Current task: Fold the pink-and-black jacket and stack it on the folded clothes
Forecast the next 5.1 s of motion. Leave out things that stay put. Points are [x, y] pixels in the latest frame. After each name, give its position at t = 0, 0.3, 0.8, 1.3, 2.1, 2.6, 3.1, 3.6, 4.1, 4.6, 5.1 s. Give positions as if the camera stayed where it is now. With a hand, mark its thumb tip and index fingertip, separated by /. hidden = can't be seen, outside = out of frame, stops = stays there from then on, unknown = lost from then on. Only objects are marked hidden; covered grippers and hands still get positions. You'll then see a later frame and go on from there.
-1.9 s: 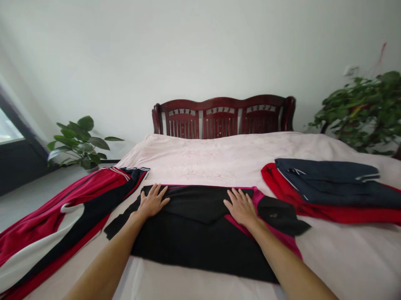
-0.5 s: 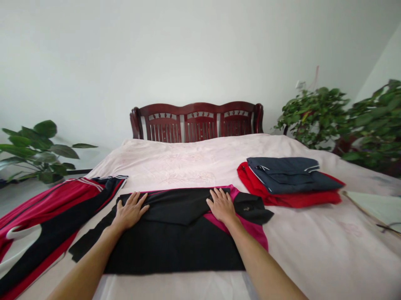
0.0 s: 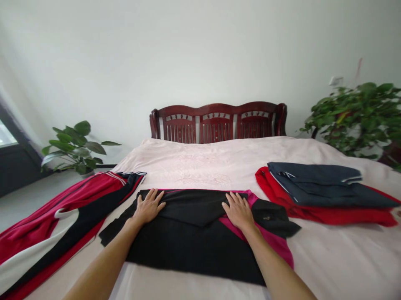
left hand: [164, 202]/[164, 192] [158, 194]/[160, 189] [153, 189]/[154, 189] [152, 188]/[152, 182] [128, 212]/[126, 217] [131, 212]/[129, 214] [155, 198]/[157, 187] [155, 203]/[154, 192] [155, 203]/[154, 192] [149, 199]/[152, 193] [144, 198]/[135, 201]
right hand: [224, 203]/[227, 194] [224, 203]/[227, 194] [224, 203]/[227, 194] [224, 204]/[227, 194] [225, 203]/[227, 194] [225, 203]/[227, 194] [225, 203]/[227, 195] [225, 203]/[227, 195] [232, 200]/[237, 191] [233, 200]/[237, 191] [232, 200]/[234, 190]

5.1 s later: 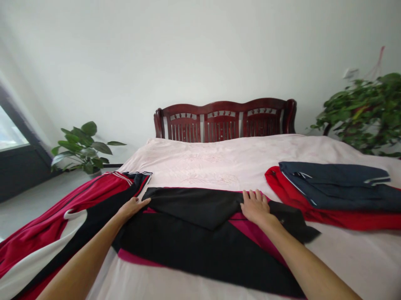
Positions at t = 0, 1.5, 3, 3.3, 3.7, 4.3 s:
pink-and-black jacket: [207, 236] [239, 238] stops
left hand: [151, 198]/[142, 201] [189, 270]/[197, 220] [237, 242]/[238, 225] [230, 239]/[227, 216] [228, 249]/[230, 224] [228, 266]/[243, 241]
right hand: [241, 201]/[243, 190] [200, 203]/[199, 202] [239, 197]/[237, 191] [219, 195]/[215, 183] [218, 199]/[214, 190] [229, 193]/[225, 190]

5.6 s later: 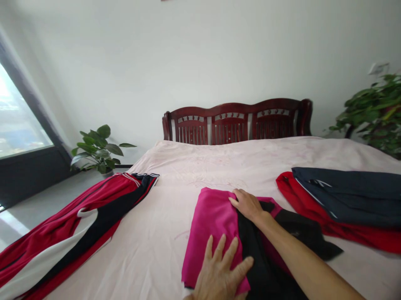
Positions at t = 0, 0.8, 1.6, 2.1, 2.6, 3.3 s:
pink-and-black jacket: [247, 246] [247, 246] [195, 245] [262, 249] [258, 245] [254, 246]
left hand: [248, 291]/[253, 257] [201, 229]/[196, 211] unknown
right hand: [231, 196]/[233, 195] [230, 201]/[234, 190] [197, 214]/[204, 205] unknown

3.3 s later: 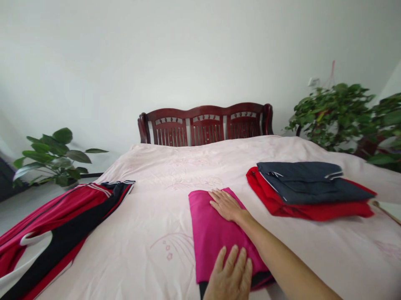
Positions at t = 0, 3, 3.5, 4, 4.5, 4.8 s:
pink-and-black jacket: [227, 238] [321, 171] [268, 192] stops
right hand: [210, 203]/[209, 193] [315, 177]/[314, 176] [286, 163]/[288, 155] [267, 178]/[269, 169] [225, 227]/[222, 217] [224, 225]/[223, 214]

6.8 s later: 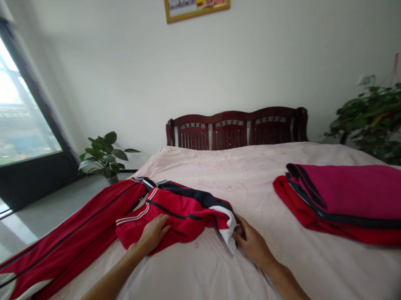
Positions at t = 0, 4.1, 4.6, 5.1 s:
red, white and navy track jacket: [179, 217] [195, 230] [196, 237] [197, 222]
right hand: [234, 232]/[232, 214] [245, 277]/[237, 279] [241, 192]/[244, 193] [251, 186]/[252, 187]

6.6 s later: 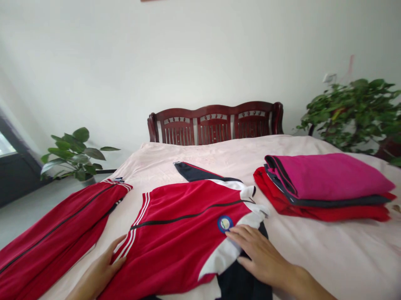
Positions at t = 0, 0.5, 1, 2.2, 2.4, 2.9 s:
red, white and navy track jacket: [188, 233] [192, 236] [195, 234] [194, 238] stops
right hand: [244, 256]/[227, 239] [245, 238]/[246, 245] [228, 181]/[233, 182] [224, 204]/[223, 194] [225, 205]/[224, 195] [216, 253]/[210, 238]

